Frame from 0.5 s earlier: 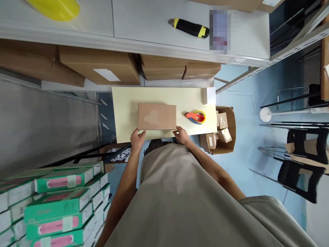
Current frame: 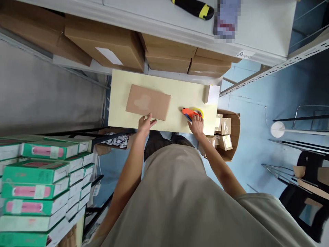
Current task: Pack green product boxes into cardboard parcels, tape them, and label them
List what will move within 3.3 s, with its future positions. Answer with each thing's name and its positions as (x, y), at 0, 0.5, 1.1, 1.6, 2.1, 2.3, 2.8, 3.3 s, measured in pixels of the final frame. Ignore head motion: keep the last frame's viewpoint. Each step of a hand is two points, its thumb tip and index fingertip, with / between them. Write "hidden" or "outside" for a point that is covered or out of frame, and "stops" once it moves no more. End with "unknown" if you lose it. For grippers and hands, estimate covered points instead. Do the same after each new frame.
brown cardboard parcel: (146, 99) (143, 91) stops
orange and blue tape dispenser: (193, 115) (187, 117) (178, 120) (173, 128) (171, 134) (171, 134) (186, 130) (179, 118)

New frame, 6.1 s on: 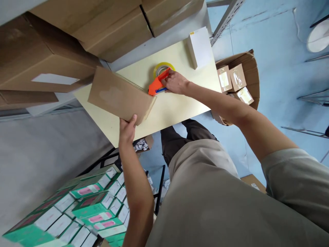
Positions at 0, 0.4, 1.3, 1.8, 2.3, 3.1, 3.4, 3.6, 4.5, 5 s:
brown cardboard parcel: (121, 96) (131, 111) (129, 110) (120, 116) (124, 118) (124, 119) (123, 118) (121, 117) (123, 122) (128, 120)
orange and blue tape dispenser: (161, 80) (153, 122) (181, 96) (161, 106) (176, 111) (159, 83) (168, 88) stops
left hand: (138, 113)/(133, 106) (114, 105)/(115, 107) (138, 93)/(118, 88) (146, 112)/(133, 97) (153, 126)/(146, 111) (153, 122)/(147, 111) (152, 122)/(146, 111) (153, 122)/(142, 109) unknown
right hand: (159, 81)/(168, 85) (158, 125)/(156, 125) (179, 104)/(181, 97) (164, 111)/(161, 107) (178, 113)/(174, 110) (151, 88)/(159, 89) (161, 93)/(166, 89) (160, 104)/(162, 97) (152, 115)/(148, 119) (144, 113)/(152, 110)

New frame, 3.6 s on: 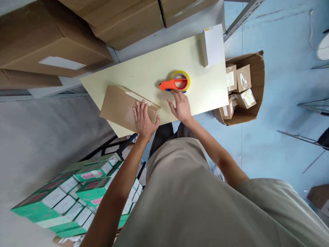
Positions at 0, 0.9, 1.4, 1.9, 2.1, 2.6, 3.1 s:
brown cardboard parcel: (129, 109) (130, 114) (134, 113) (131, 103) (132, 104) (130, 107) (130, 107)
orange and blue tape dispenser: (175, 83) (175, 83) (175, 83) (175, 83) (175, 83) (175, 83) (148, 77)
right hand: (168, 99)/(169, 92) (158, 109)/(153, 112) (152, 107)/(158, 104) unknown

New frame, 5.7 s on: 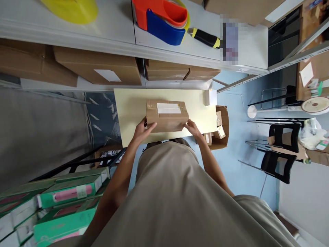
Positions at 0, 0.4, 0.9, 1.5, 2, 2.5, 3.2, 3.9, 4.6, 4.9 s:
white adhesive label: hidden hidden hidden (208, 96) (209, 95) (210, 96) (221, 104) (212, 110) (210, 111) (209, 117)
left hand: (155, 123)/(151, 117) (157, 115)/(156, 122) (181, 108)/(175, 102) (208, 107)/(207, 101) (206, 104)/(205, 101) (209, 98)/(204, 93) (217, 103)/(217, 104) (204, 109)/(208, 101) (204, 110)/(205, 104) (205, 111)/(205, 104)
right hand: (180, 122)/(179, 119) (184, 114)/(184, 119) (207, 104)/(204, 102) (212, 101)/(210, 101) (215, 98)/(211, 102) (216, 99)/(213, 101) (225, 100)/(218, 107) (211, 113)/(209, 117) (208, 116)/(206, 119) (209, 121)/(208, 123)

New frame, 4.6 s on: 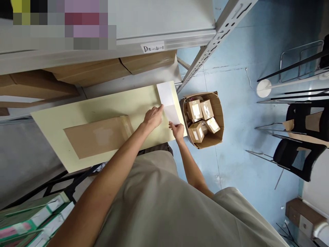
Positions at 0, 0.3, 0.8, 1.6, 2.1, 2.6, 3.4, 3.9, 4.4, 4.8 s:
white adhesive label: (172, 115) (175, 121) (179, 123) (61, 162) (10, 183) outside outside (9, 196) (20, 201) outside
left hand: (158, 116)/(162, 106) (161, 117)/(163, 106) (160, 112)/(161, 108) (38, 192)/(65, 173) outside/(13, 180) outside outside/(1, 204) outside/(11, 203) (30, 198)/(30, 198) (43, 166)/(40, 169)
right hand: (169, 121)/(169, 125) (174, 127)/(174, 129) (174, 131)/(177, 137) (88, 166)/(82, 163) (17, 210)/(11, 202) (4, 206)/(24, 183) outside (1, 215)/(31, 172) outside/(30, 200) outside/(27, 204)

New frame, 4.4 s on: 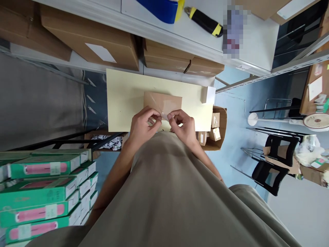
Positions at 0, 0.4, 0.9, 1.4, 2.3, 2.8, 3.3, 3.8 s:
white adhesive label: (164, 117) (147, 115) (142, 110) (152, 110) (171, 106) (174, 112) (163, 112) (164, 113)
label backing paper: hidden (133, 109) (113, 103) (71, 90) hidden hidden hidden hidden
left hand: (160, 120)/(160, 120) (122, 111)/(121, 112) unknown
right hand: (165, 115)/(168, 119) (160, 116)/(164, 121) (152, 118)/(156, 123) (161, 117)/(164, 122) (171, 118)/(168, 116) (182, 109)/(179, 111) (179, 115)/(177, 117) (175, 110)/(176, 115)

